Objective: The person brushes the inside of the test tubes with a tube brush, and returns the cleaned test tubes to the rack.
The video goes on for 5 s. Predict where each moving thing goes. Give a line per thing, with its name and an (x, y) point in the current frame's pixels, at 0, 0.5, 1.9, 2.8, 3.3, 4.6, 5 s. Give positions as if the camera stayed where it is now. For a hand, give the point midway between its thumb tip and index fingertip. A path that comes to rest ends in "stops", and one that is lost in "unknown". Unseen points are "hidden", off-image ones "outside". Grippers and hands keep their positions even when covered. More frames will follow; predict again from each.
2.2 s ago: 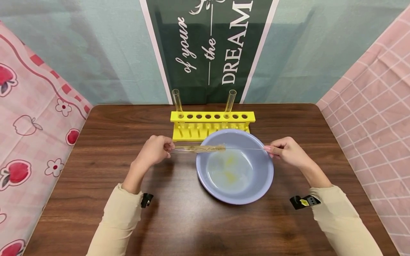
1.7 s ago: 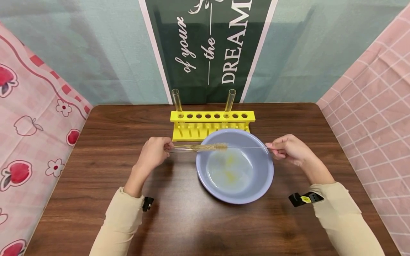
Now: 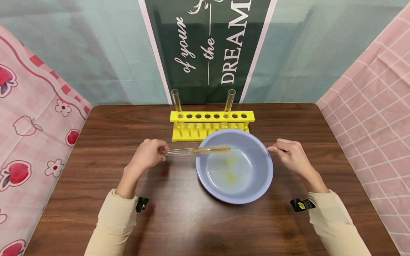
wire test tube brush with tan bristles: (228, 149) (232, 146) (241, 146) (247, 147) (242, 148) (239, 153) (235, 153)
right hand: (276, 153) (285, 148) (295, 150) (300, 152) (294, 153) (289, 157) (285, 158)

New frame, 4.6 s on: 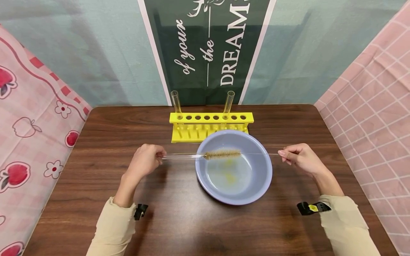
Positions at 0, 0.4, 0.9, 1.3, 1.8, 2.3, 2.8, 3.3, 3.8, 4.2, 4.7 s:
wire test tube brush with tan bristles: (238, 154) (235, 154) (228, 151) (221, 149) (212, 153) (208, 158) (208, 158) (207, 156) (209, 155) (209, 154) (210, 152)
clear glass test tube: (184, 156) (187, 156) (192, 153) (195, 150) (210, 154) (215, 158) (214, 158) (214, 155) (216, 155) stops
left hand: (164, 159) (168, 159) (173, 157) (176, 153) (194, 157) (197, 161) (196, 166) (196, 161) (196, 158) (195, 157) (194, 153)
right hand: (288, 158) (284, 158) (274, 157) (269, 155) (258, 158) (254, 162) (255, 162) (255, 159) (258, 159) stops

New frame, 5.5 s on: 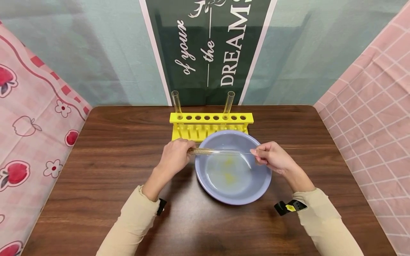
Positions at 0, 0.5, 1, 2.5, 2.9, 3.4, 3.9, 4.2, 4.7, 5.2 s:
wire test tube brush with tan bristles: (211, 151) (211, 152) (223, 152) (222, 154) (221, 156) (222, 156) (226, 151) (226, 150) (227, 150) (230, 151)
clear glass test tube: (215, 151) (213, 152) hidden (196, 155) (196, 156) (197, 157) (199, 153) (198, 151) (198, 151) (192, 153)
right hand: (261, 157) (260, 157) (273, 156) (274, 158) (271, 160) (271, 161) (277, 156) (278, 155) (279, 154) (281, 156)

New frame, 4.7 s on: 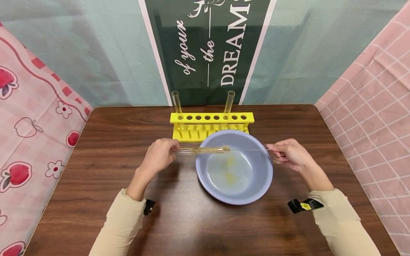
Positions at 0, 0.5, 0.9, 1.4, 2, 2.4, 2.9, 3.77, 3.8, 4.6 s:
wire test tube brush with tan bristles: (227, 149) (231, 151) (231, 152) (233, 150) (237, 150) (237, 152) (241, 154) (251, 153) (250, 153) (247, 155)
clear glass test tube: (199, 151) (192, 153) (192, 154) (191, 152) (189, 153) (187, 156) (184, 158) (175, 145) (175, 143) (175, 125)
left hand: (177, 153) (174, 157) (173, 159) (172, 157) (170, 158) (168, 160) (163, 163) (160, 156) (161, 155) (171, 141)
right hand: (280, 153) (282, 156) (280, 155) (285, 155) (290, 154) (287, 156) (291, 156) (301, 158) (301, 158) (297, 160)

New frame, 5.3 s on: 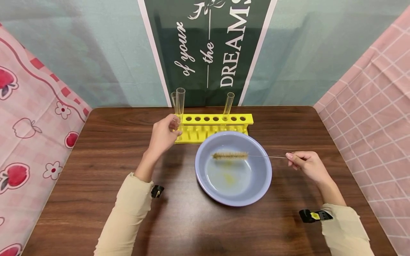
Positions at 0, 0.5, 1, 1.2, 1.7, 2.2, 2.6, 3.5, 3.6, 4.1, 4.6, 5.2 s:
clear glass test tube: (179, 110) (188, 100) (196, 94) (196, 96) (196, 104) (197, 112) stops
left hand: (183, 127) (194, 115) (201, 107) (202, 107) (202, 114) (202, 118) (202, 118) (201, 117) (200, 117) (201, 126) (222, 118) (230, 112)

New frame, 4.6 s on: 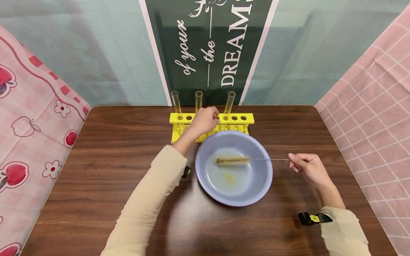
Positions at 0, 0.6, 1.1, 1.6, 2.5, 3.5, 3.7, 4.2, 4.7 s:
wire test tube brush with tan bristles: (247, 159) (246, 162) (246, 162) (247, 162) (247, 162) (246, 161) (245, 157) (241, 150) (243, 150)
clear glass test tube: (228, 110) (228, 110) (229, 111) (227, 110) (226, 103) (207, 115) (200, 120) (186, 135) (185, 147)
left hand: (223, 117) (230, 112) (233, 112) (232, 114) (231, 106) (206, 122) (197, 127) (179, 143) (176, 153)
right hand: (297, 162) (296, 162) (296, 163) (297, 164) (296, 163) (297, 162) (296, 159) (287, 156) (290, 155)

